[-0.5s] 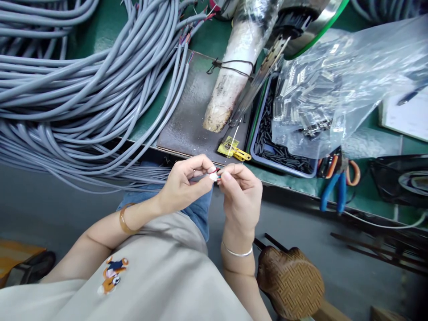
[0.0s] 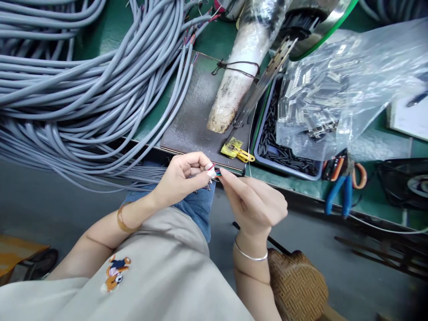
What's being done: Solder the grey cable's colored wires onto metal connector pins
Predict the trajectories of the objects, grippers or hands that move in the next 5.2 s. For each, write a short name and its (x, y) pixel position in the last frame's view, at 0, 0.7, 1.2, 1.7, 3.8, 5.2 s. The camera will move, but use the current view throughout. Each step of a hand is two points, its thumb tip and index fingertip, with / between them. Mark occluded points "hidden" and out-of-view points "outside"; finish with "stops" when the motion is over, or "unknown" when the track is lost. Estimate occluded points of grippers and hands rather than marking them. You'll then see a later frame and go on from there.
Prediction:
thin solder wire: (249, 149) (243, 141) (252, 139) (246, 140) (253, 138) (253, 138)
grey cable with attached connector: hidden hidden hidden hidden (213, 189) (240, 202)
left hand: (229, 178)/(208, 175) (222, 182)/(212, 184) (221, 168)/(205, 171) (221, 168)/(205, 170) (214, 173)/(203, 172) (213, 175)/(197, 172)
right hand: (226, 180)/(220, 172) (218, 177)/(219, 189) (247, 174)/(244, 163) (223, 178)/(221, 165) (277, 210)/(265, 194) (248, 198)/(243, 200)

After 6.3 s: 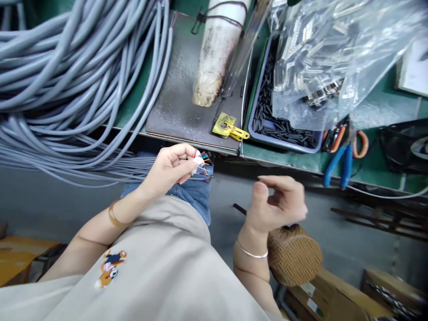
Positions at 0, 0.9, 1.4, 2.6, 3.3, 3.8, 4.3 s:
grey cable with colored wire ends: (199, 160) (188, 153) (192, 154) (199, 164) (200, 166) (201, 167) (215, 173)
thin solder wire: (244, 107) (257, 115) (237, 121) (250, 119) (254, 119) (245, 119) hidden
left hand: (206, 161)/(194, 163) (199, 157)/(184, 157) (207, 160)/(189, 160) (210, 164)/(197, 169) (212, 169)/(198, 172) (212, 171)/(200, 174) (214, 173)/(213, 179)
right hand: (253, 178)/(253, 177) (256, 216)/(254, 207) (212, 161)/(204, 146) (234, 154)/(230, 153) (234, 157)/(228, 155) (227, 164)/(218, 157) (327, 103)/(320, 100)

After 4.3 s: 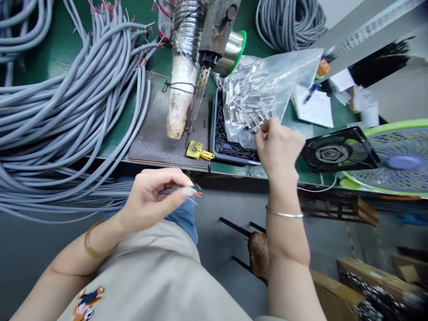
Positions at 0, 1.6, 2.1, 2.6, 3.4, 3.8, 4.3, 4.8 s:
grey cable with colored wire ends: (189, 189) (178, 171) (138, 185) (164, 168) (179, 159) (180, 154) stops
left hand: (189, 189)/(189, 193) (188, 171)/(179, 174) (136, 187)/(138, 192) (170, 168)/(161, 172) (187, 160)/(180, 166) (190, 154)/(182, 160) stops
right hand: (259, 133)/(255, 130) (244, 137)/(246, 139) unknown

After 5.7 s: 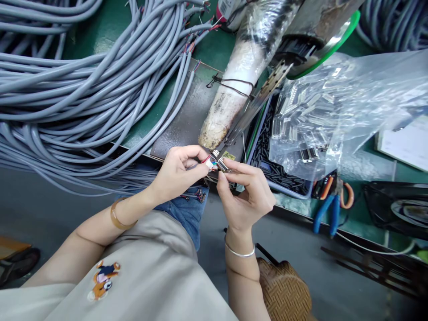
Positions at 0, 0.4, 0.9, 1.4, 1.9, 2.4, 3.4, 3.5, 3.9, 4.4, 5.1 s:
grey cable with colored wire ends: (208, 163) (208, 162) (207, 164) (204, 165) (206, 164) (204, 171) (207, 166) stops
thin solder wire: (244, 144) (242, 145) (244, 146) (243, 145) (251, 147) (260, 149) (244, 146) (244, 145) (243, 147) (244, 146) hidden
left hand: (215, 167)/(207, 171) (215, 165)/(206, 170) (214, 167)/(206, 172) (210, 168)/(204, 173) (211, 167)/(206, 173) (214, 175)/(202, 179) (212, 169)/(206, 173) (213, 169)/(207, 173) (215, 167)/(209, 171) (215, 170)/(206, 172) (216, 170)/(204, 171)
right hand: (219, 173)/(222, 178) (218, 171)/(221, 175) (217, 175)/(220, 182) (217, 171)/(221, 178) (218, 171)/(220, 176) (258, 189)/(280, 187) (219, 177)/(221, 181) (220, 176)/(221, 179) (220, 172)/(222, 175) (219, 175)/(221, 182) (219, 172)/(221, 177)

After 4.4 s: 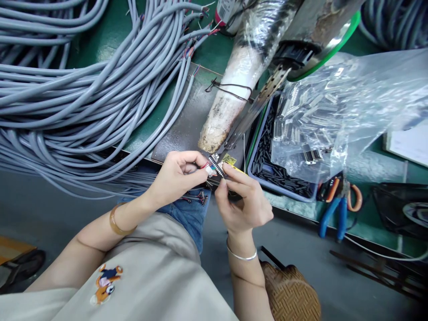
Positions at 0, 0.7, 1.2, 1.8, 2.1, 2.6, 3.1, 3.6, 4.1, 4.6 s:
left hand: (216, 174)/(207, 176) (217, 173)/(204, 174) (215, 172)/(206, 172) (220, 171)/(208, 171) (227, 168)/(207, 170) (226, 173)/(206, 172) (213, 175)/(201, 173) (214, 169)/(203, 169) stops
right hand: (220, 179)/(221, 186) (220, 175)/(222, 181) (220, 173)/(222, 178) (219, 174)/(220, 182) (218, 173)/(219, 176) (216, 177)/(216, 184) (236, 189)/(239, 187) (221, 177)/(223, 179) (218, 175)/(220, 181) (219, 174)/(220, 178)

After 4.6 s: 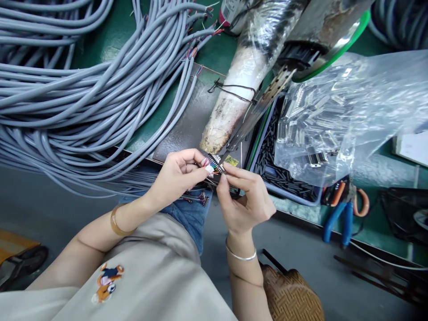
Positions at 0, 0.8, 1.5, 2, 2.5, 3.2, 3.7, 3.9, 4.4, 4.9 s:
grey cable with colored wire ends: (207, 167) (202, 188) (199, 184) (194, 184) (199, 183) (204, 170) (206, 170) (205, 172) (202, 170) (206, 167)
metal multi-pin connector: (217, 164) (216, 182) (213, 181) (204, 178) (209, 172) (216, 163) (215, 164) (214, 164) (213, 163) (220, 159)
left hand: (217, 171)/(206, 170) (209, 195)/(204, 195) (208, 186)/(199, 181) (208, 194)/(201, 183) (204, 184)/(203, 184) (208, 169)/(207, 177) (208, 171)/(207, 177) (208, 175)/(209, 178) (207, 169)/(208, 175) (211, 167)/(213, 171)
right hand: (220, 175)/(222, 179) (225, 192)/(223, 197) (229, 196)/(233, 202) (210, 191)/(211, 193) (213, 185)/(213, 187) (219, 176)/(220, 178) (216, 178)/(219, 182) (218, 177)/(220, 182) (217, 174)/(219, 178) (218, 170)/(221, 172)

